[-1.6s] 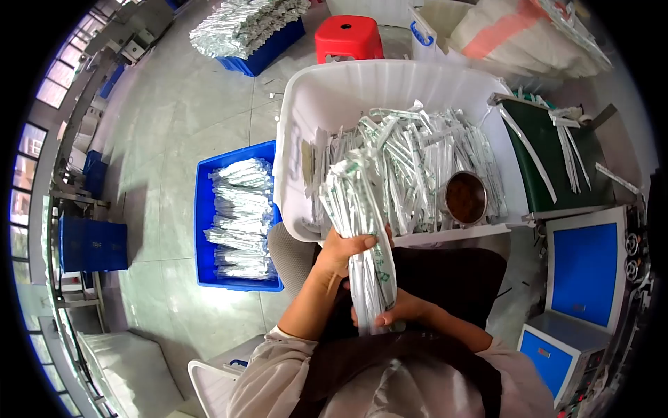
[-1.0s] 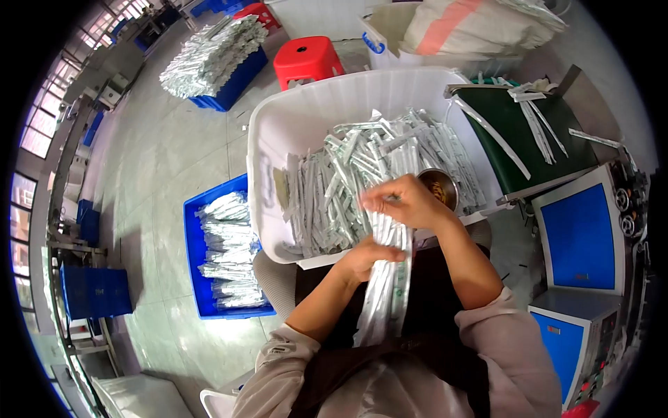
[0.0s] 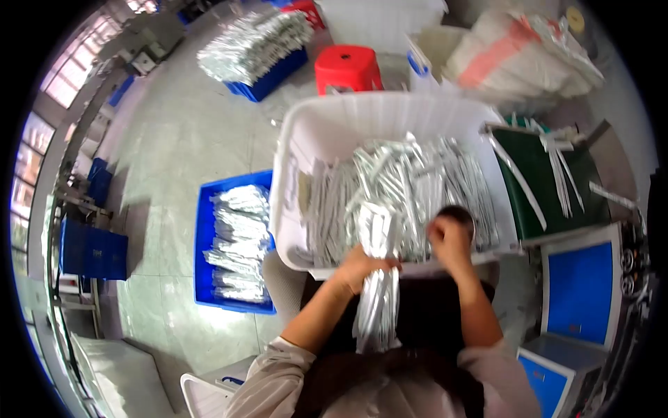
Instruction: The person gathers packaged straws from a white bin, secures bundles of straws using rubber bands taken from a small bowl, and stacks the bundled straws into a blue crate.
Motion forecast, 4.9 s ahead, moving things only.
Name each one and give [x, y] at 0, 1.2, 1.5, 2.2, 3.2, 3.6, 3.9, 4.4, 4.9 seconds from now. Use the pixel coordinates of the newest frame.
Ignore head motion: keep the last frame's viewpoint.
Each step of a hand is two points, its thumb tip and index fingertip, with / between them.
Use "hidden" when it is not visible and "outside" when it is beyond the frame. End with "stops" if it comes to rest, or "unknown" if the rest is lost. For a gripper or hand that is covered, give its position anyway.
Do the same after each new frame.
bundle of wrapped straws: [378, 274] [368, 316] [359, 304] [215, 238] hidden hidden hidden hidden hidden
left hand: [391, 267]/[397, 245] [391, 313]/[405, 294] [374, 293]/[391, 278] [224, 242]/[218, 255] [338, 201]/[316, 213] [335, 196]/[312, 210] [337, 194]/[320, 209] [342, 188]/[344, 195] [345, 200]/[333, 199]
right hand: [431, 229]/[433, 229] [378, 292]/[363, 268] [374, 274]/[352, 215] [322, 245]/[322, 227] [338, 206]/[359, 194] [330, 216]/[340, 200] [329, 212]/[340, 196] [339, 211]/[351, 196] [352, 202]/[362, 203]

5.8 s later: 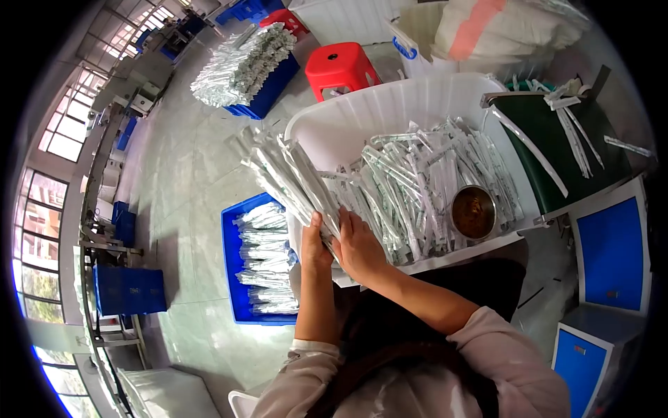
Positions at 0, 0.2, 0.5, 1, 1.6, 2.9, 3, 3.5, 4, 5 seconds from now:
bundle of wrapped straws: [307, 199] [309, 205] [284, 214] [295, 231] [392, 250] [404, 281] [390, 277] [384, 289] [388, 307] [385, 288]
left hand: [321, 213]/[325, 204] [340, 223]/[329, 208] [323, 240]/[304, 211] [326, 267]/[318, 232] [388, 301]/[416, 290] [402, 277]/[429, 253] [385, 260]/[402, 237] [368, 278]/[397, 260] [337, 291]/[412, 273] [384, 274]/[386, 245]
right hand: [335, 240]/[346, 210] [342, 254]/[351, 223] [319, 270]/[329, 236] [334, 234]/[327, 231] [390, 224]/[382, 196] [429, 202]/[439, 171] [405, 281]/[415, 225] [394, 331]/[390, 292] [356, 281]/[360, 262] [458, 223]/[458, 222]

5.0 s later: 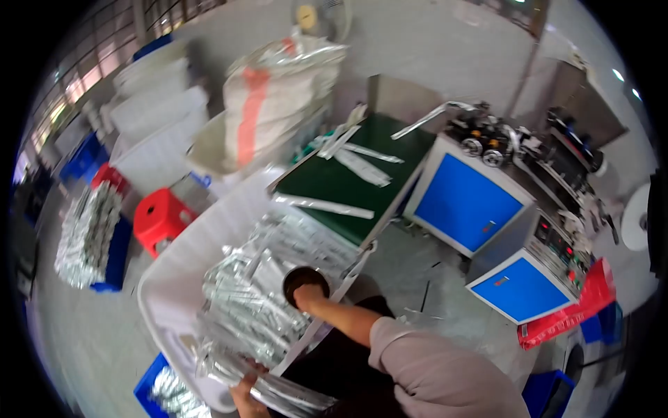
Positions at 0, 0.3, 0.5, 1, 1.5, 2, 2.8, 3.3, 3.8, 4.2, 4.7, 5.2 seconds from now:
bundle of wrapped straws: [266, 387] [256, 374] [259, 373] [265, 374] [277, 391] [286, 397] outside hidden hidden hidden hidden hidden
left hand: [252, 378]/[242, 357] [262, 378]/[260, 361] [267, 374]/[268, 360] [276, 388]/[282, 369] [275, 390]/[282, 365] [298, 392]/[308, 361] outside [225, 352]/[219, 356] [231, 349]/[233, 366] [237, 349]/[237, 357] [230, 344]/[233, 345] [221, 350]/[224, 352]
right hand: [301, 303]/[301, 302] [303, 300]/[303, 301] [290, 295]/[291, 296] [259, 317]/[260, 311] [275, 346]/[258, 330] [269, 388]/[240, 378] [220, 382]/[214, 373] [247, 341]/[250, 332] [238, 354]/[239, 337] [239, 354]/[246, 340] [238, 352]/[245, 348] [238, 347]/[241, 344]

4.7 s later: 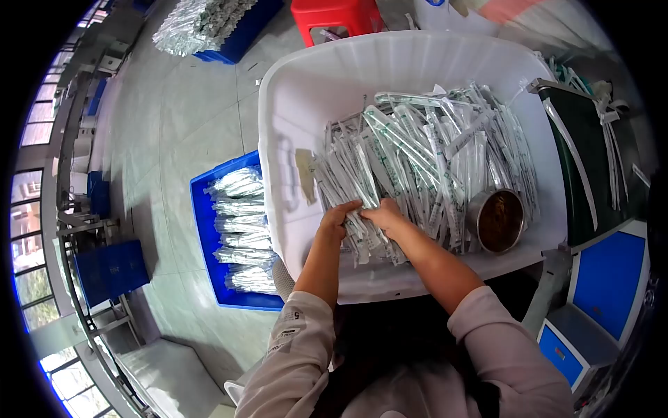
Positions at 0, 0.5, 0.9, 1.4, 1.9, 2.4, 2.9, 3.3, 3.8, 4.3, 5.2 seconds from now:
bundle of wrapped straws: [353, 204] [351, 210] [346, 259] [396, 324] [397, 297] [417, 326] [392, 312] [395, 314] [385, 316] [377, 323] [394, 326]
left hand: [360, 201]/[360, 201] [349, 209]/[349, 209] [352, 280]/[356, 259] [391, 322]/[422, 314] [426, 327]/[445, 298] [417, 326]/[434, 286] [396, 297]/[402, 282] [393, 299]/[396, 270] [374, 300]/[387, 272] [372, 315]/[375, 272] [402, 328]/[407, 281]
right hand: [362, 214]/[371, 212] [371, 215]/[374, 210] [340, 252]/[345, 197] [386, 325]/[416, 243] [386, 338]/[381, 316] [440, 268]/[429, 254] [495, 213]/[493, 214] [412, 307]/[417, 285] [420, 292]/[420, 279] [426, 185]/[435, 180] [498, 218]/[495, 220]

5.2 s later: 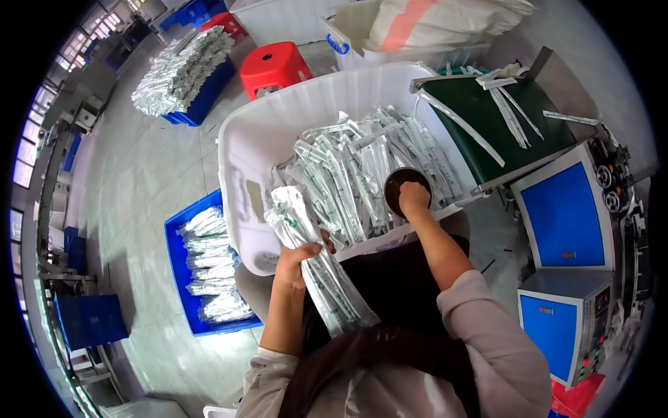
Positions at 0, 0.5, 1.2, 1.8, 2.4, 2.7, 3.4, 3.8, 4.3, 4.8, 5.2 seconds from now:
bundle of wrapped straws: [315, 261] [314, 289] [320, 285] [297, 273] [289, 286] [242, 286] [198, 238] [206, 235] hidden hidden hidden
bundle of wrapped straws: hidden hidden hidden hidden hidden hidden hidden hidden [264, 203] [301, 218] [299, 210]
left hand: [316, 251]/[315, 221] [331, 284]/[330, 246] [317, 309]/[334, 265] [320, 264]/[327, 237] [338, 292]/[330, 256] [304, 309]/[294, 287] [232, 247]/[229, 243] [236, 244]/[233, 239] [187, 212]/[189, 210] [309, 207]/[296, 224] [316, 202]/[293, 208]
right hand: [405, 190]/[405, 194] [342, 260]/[339, 253] [322, 184]/[317, 179] [306, 229]/[290, 192] [294, 244]/[284, 209] [265, 293]/[263, 272] [262, 274]/[263, 255] [269, 276]/[271, 256] [268, 263]/[266, 249] [330, 244]/[330, 234] [330, 246]/[335, 241]

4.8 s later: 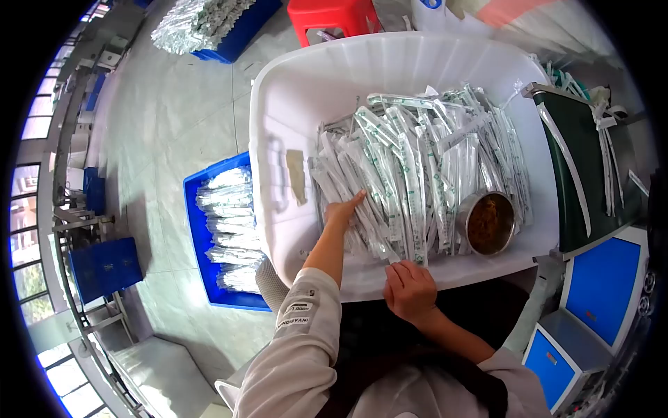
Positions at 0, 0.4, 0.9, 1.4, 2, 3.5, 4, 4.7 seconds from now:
bundle of wrapped straws: [350, 204] [351, 199] [355, 199] [342, 207] [359, 300] [432, 333] [407, 327] [416, 337]
left hand: [362, 195]/[342, 207] [375, 194]/[343, 193] [372, 193]/[364, 197] [342, 199]/[343, 198] [363, 329]/[371, 286] [432, 349]/[459, 315] [417, 332]/[431, 300] [433, 344]/[440, 316]
right hand: [390, 281]/[393, 269] [390, 282]/[396, 275] [390, 281]/[398, 276] [391, 284]/[399, 283] [342, 320]/[369, 244] [422, 291]/[418, 281] [479, 223]/[477, 225] [449, 320]/[454, 314]

